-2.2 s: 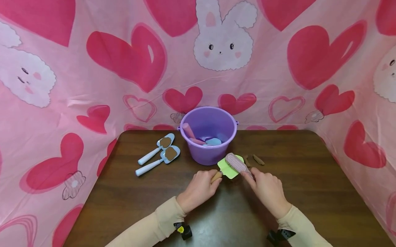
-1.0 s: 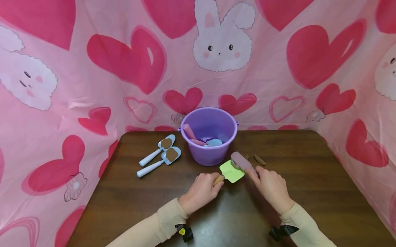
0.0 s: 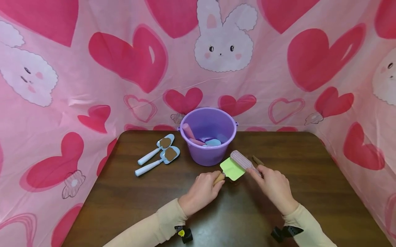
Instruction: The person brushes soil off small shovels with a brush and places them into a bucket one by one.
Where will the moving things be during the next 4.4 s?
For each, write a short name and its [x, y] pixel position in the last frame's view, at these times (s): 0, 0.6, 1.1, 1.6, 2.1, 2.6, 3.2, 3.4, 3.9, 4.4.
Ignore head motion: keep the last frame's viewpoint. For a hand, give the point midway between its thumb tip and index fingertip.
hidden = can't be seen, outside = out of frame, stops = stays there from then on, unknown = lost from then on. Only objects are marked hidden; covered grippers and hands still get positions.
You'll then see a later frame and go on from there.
pink scrub brush: [244, 163] [254, 158] [242, 167] [250, 160] [255, 166] [250, 172] [243, 179] [247, 177] [253, 171] [248, 175]
right hand: [256, 177] [263, 172] [254, 180] [261, 176] [264, 178] [253, 183] [246, 188] [250, 185] [256, 183] [251, 185]

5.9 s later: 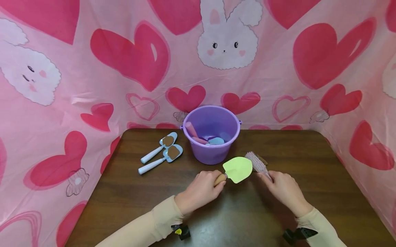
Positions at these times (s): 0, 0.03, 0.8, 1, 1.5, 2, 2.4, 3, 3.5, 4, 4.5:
green shovel with wooden handle: [232, 173] [232, 173] [208, 132] [209, 135] [209, 141] [212, 141] stops
pink scrub brush: [258, 164] [258, 164] [252, 173] [252, 174] [252, 174] [249, 177] [246, 180] [248, 183] [247, 183] stops
light blue square-bladed shovel: [166, 157] [166, 157] [166, 157] [166, 157] [166, 157] [166, 157] [166, 157] [167, 158] [166, 160] [173, 165] [188, 175]
left hand: [223, 184] [223, 183] [199, 143] [204, 139] [201, 138] [177, 142] [161, 158] [158, 166] [159, 169] [164, 173] [176, 183]
right hand: [266, 182] [267, 182] [266, 186] [267, 187] [265, 187] [262, 186] [260, 189] stops

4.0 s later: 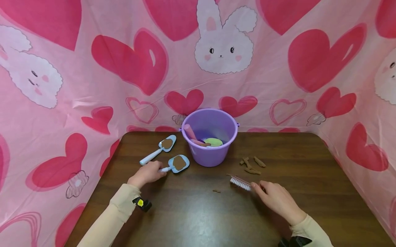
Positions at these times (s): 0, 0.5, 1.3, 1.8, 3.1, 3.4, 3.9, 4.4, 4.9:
pink scrub brush: [243, 183] [242, 183] [237, 171] [233, 172] [236, 168] [236, 167] [233, 169] [237, 167] [237, 168]
light blue square-bladed shovel: [172, 167] [187, 177] [213, 175] [220, 173] [222, 171] stops
left hand: [163, 175] [175, 185] [203, 185] [214, 182] stops
right hand: [258, 191] [258, 191] [250, 183] [244, 186] [245, 184] stops

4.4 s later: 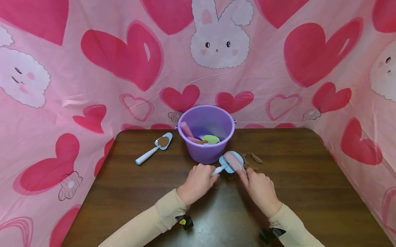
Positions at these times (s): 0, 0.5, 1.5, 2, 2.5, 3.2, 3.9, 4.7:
pink scrub brush: [235, 163] [235, 164] [236, 164] [240, 163] [237, 163] [245, 158] [245, 158] [242, 163]
right hand: [245, 178] [245, 178] [247, 179] [250, 178] [247, 178] [254, 173] [254, 171] [252, 177]

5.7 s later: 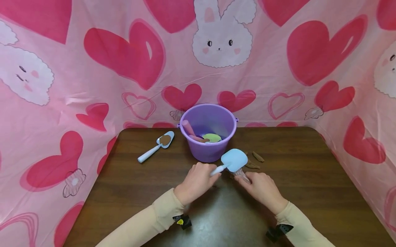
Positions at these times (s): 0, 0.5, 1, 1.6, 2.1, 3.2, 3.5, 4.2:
pink scrub brush: [241, 175] [248, 170] [251, 168] [248, 171] [252, 164] [250, 170] [249, 173] [252, 172]
right hand: [243, 184] [249, 180] [253, 178] [251, 181] [256, 177] [252, 181] [251, 183] [256, 183]

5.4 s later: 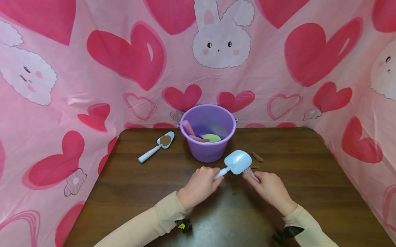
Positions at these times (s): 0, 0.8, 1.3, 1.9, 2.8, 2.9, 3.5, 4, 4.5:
pink scrub brush: [249, 174] [253, 166] [249, 170] [247, 171] [242, 176] [242, 176] [242, 176] [239, 179] [238, 179]
light blue square-bladed shovel: [230, 167] [221, 148] [205, 130] [203, 136] [206, 135] stops
light blue pointed trowel: [160, 145] [160, 145] [160, 145] [160, 145] [161, 144] [161, 144] [160, 145] [159, 147] [164, 155]
left hand: [222, 180] [209, 163] [197, 137] [196, 134] [154, 145] [152, 148] [154, 154] [155, 157] [156, 163]
right hand: [252, 183] [260, 182] [256, 184] [255, 184] [255, 187] [255, 187] [254, 187] [251, 187] [249, 186]

